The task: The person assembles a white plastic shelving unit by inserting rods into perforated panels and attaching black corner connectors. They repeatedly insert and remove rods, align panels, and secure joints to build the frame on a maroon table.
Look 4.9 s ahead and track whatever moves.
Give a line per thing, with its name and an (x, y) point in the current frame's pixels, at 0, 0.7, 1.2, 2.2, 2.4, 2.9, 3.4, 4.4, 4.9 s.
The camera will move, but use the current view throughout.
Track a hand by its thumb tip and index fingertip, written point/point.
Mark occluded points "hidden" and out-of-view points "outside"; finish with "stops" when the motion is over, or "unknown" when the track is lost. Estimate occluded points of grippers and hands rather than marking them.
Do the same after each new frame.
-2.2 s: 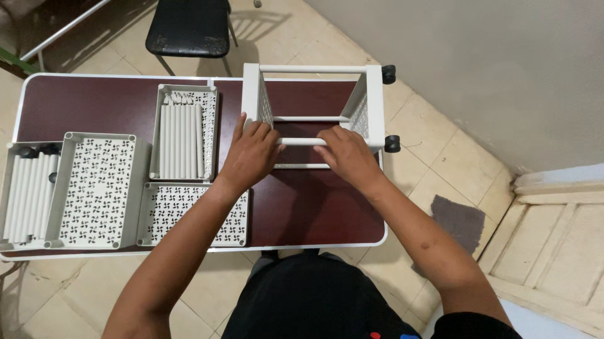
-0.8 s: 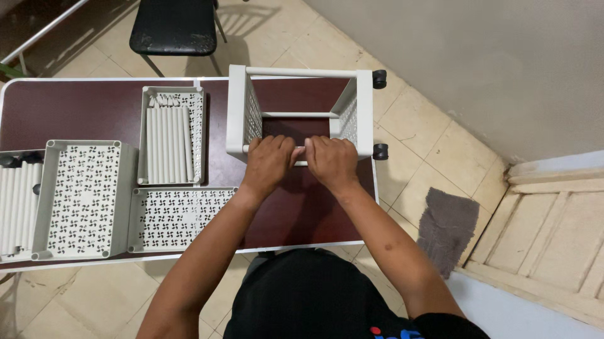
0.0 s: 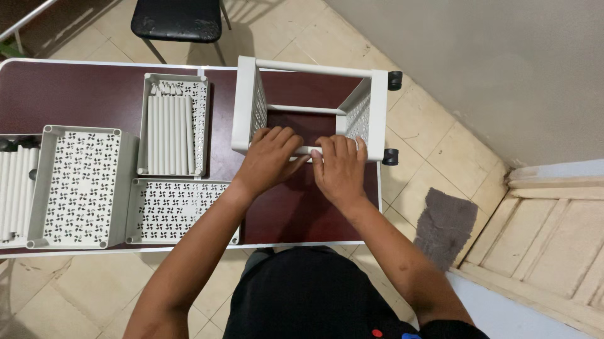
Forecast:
left hand: (304, 156)/(298, 145) (303, 145)/(289, 153) (299, 152)/(287, 147) (288, 152)/(287, 146) (289, 152)/(286, 148) (285, 154)/(285, 145) (273, 138)/(269, 124) (248, 107)/(240, 77) (278, 135)/(275, 123)
right hand: (313, 152)/(320, 142) (313, 139)/(325, 157) (304, 160)/(309, 144) (300, 148)/(315, 154) (306, 156)/(307, 139) (298, 152)/(320, 152) (301, 150)/(313, 166) (273, 152)/(297, 166) (306, 168)/(304, 134)

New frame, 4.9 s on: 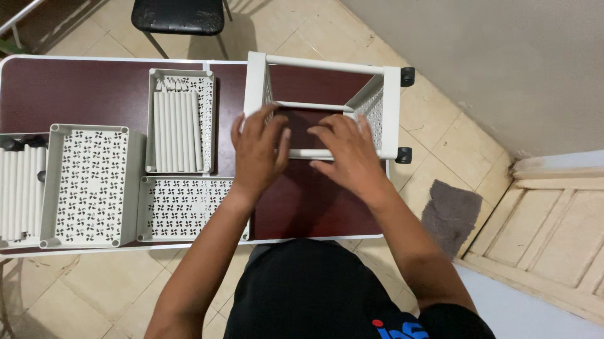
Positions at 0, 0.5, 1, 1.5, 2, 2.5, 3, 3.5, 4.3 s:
white plastic rod: (316, 153) (324, 153) (322, 153) (319, 157) (289, 181) (233, 191) (205, 131) (208, 117) (206, 125)
left hand: (286, 134)/(283, 121) (323, 160)/(312, 154) (319, 167)/(315, 149) (311, 164)/(302, 160) (268, 201)/(274, 182) (223, 226)/(221, 207) (203, 165)/(200, 153) (206, 155)/(208, 148) (214, 188)/(213, 181)
right hand: (314, 167)/(312, 132) (382, 147)/(379, 109) (383, 149)/(382, 108) (369, 151)/(379, 105) (317, 195)/(330, 151) (234, 204)/(233, 196) (211, 125)/(216, 121) (213, 135)/(219, 119) (239, 194)/(238, 182)

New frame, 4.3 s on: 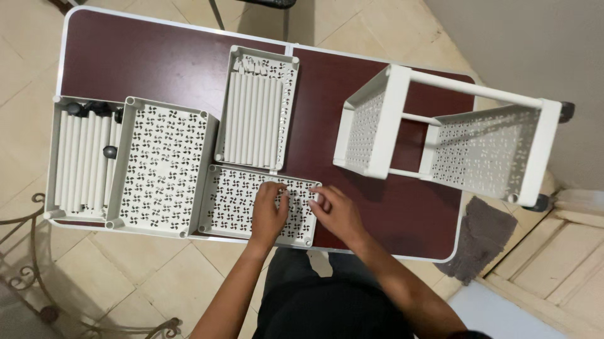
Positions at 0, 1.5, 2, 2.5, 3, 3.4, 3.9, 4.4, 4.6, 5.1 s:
white wheeled shelf frame: (444, 135) (389, 150) (401, 146) (401, 147) (398, 142) (393, 135) (401, 142) (396, 144) (394, 144) (400, 144)
white plastic rod: (476, 89) (476, 89) (476, 89) (427, 228) (412, 219) (404, 211) (414, 219) (398, 213) (396, 215) (413, 223)
left hand: (285, 193)/(285, 186) (327, 210)/(324, 199) (343, 210)/(321, 190) (387, 216)/(384, 201) (390, 210)/(372, 204) (392, 200)/(367, 200) (383, 211)/(379, 201) (383, 198)/(362, 195) (381, 201)/(366, 193) (354, 159)/(344, 147)
right hand: (310, 203)/(309, 190) (420, 225)/(423, 221) (423, 234)/(428, 218) (408, 227)/(417, 203) (408, 202)/(412, 213) (402, 190)/(407, 204) (397, 209)/(400, 206) (393, 189)/(389, 196) (390, 194)/(389, 204) (390, 215)/(392, 206)

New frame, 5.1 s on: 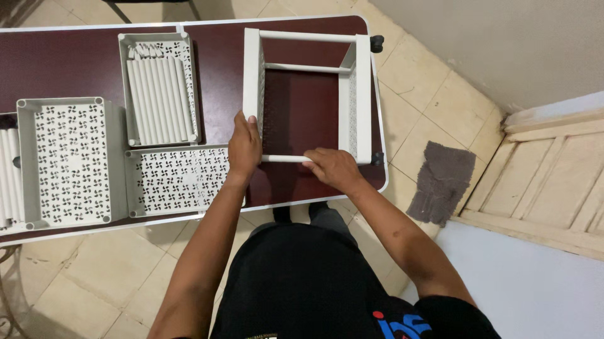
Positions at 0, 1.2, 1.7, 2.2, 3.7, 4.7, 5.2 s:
white wheeled shelf frame: (307, 97) (314, 104) (315, 103) (315, 102) (313, 104) (322, 106) (322, 106)
white plastic rod: (304, 159) (301, 167) (301, 165) (303, 166) (288, 192) (251, 167) (192, 108)
left hand: (252, 117)/(245, 109) (251, 118)/(248, 117) (253, 117)/(250, 116) (255, 117)/(251, 116) (253, 118)/(249, 115) (240, 218)/(240, 196) (205, 168)/(192, 141)
right hand: (304, 165)/(306, 157) (296, 169)/(300, 169) (297, 174)/(303, 165) (308, 173)/(312, 164) (306, 196)/(299, 209) (262, 178)/(268, 137) (200, 132)/(203, 108)

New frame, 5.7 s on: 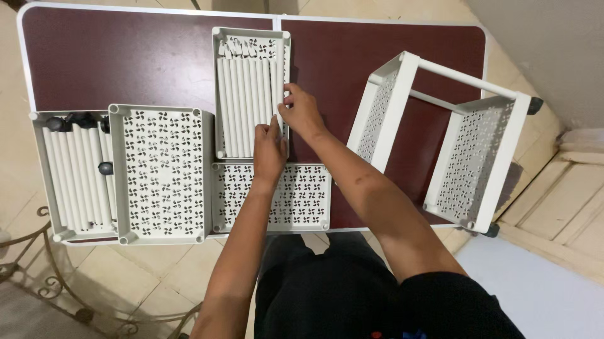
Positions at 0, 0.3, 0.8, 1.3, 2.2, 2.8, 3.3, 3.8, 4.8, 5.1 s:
white wheeled shelf frame: (436, 141) (436, 141) (436, 141) (436, 141) (430, 126) (402, 110) (451, 142) (445, 139) (446, 141) (441, 139)
white plastic rod: (280, 89) (280, 90) (283, 94) (263, 101) stops
white plastic rod: (466, 79) (466, 79) (466, 79) (466, 79) (466, 79) (466, 79) (466, 79) (466, 79) (422, 152) (421, 149)
left hand: (280, 141)/(273, 115) (284, 140)/(274, 115) (286, 133)/(284, 120) (331, 140)/(329, 133) (371, 140)/(353, 131) (349, 162)/(333, 159) (375, 187)/(351, 162) (369, 130)/(343, 145) (360, 121)/(350, 137) (359, 120)/(351, 136)
right hand: (281, 105)/(285, 88) (282, 105)/(285, 89) (282, 110)/(281, 100) (405, 155)/(416, 134) (472, 167)/(492, 145) (436, 170)/(454, 155) (483, 210)/(529, 197) (501, 183)/(525, 165) (389, 174)/(409, 170) (388, 159)/(414, 173)

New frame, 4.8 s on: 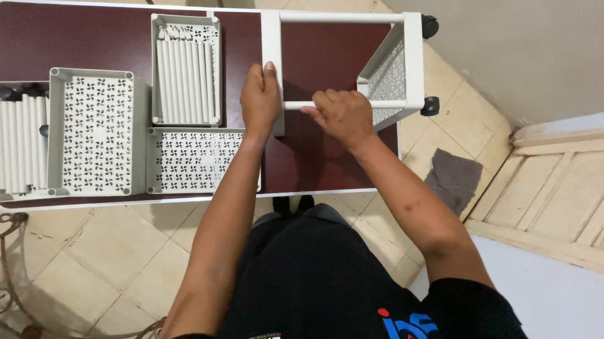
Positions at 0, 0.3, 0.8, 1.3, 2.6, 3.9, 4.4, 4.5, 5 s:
white wheeled shelf frame: (342, 71) (340, 71) (341, 67) (343, 67) (342, 65) (348, 60) (348, 61) (348, 62) (345, 65)
white plastic rod: (344, 105) (345, 104) (347, 106) (347, 107) (345, 107) (345, 105) (350, 104) (349, 103) (343, 127)
left hand: (269, 63)/(269, 85) (270, 64)/(270, 84) (271, 66)/(271, 85) (270, 66)/(270, 87) (270, 62)/(270, 83) (316, 109)/(314, 96) (325, 107)/(315, 105) (324, 103)/(308, 106) (303, 132)/(299, 130)
right hand: (300, 108)/(321, 106) (301, 98)/(332, 115) (290, 121)/(294, 105) (286, 110)/(301, 116) (287, 116)/(290, 99) (343, 119)/(349, 83) (409, 104)/(415, 56) (409, 102)/(414, 55) (379, 126)/(410, 67)

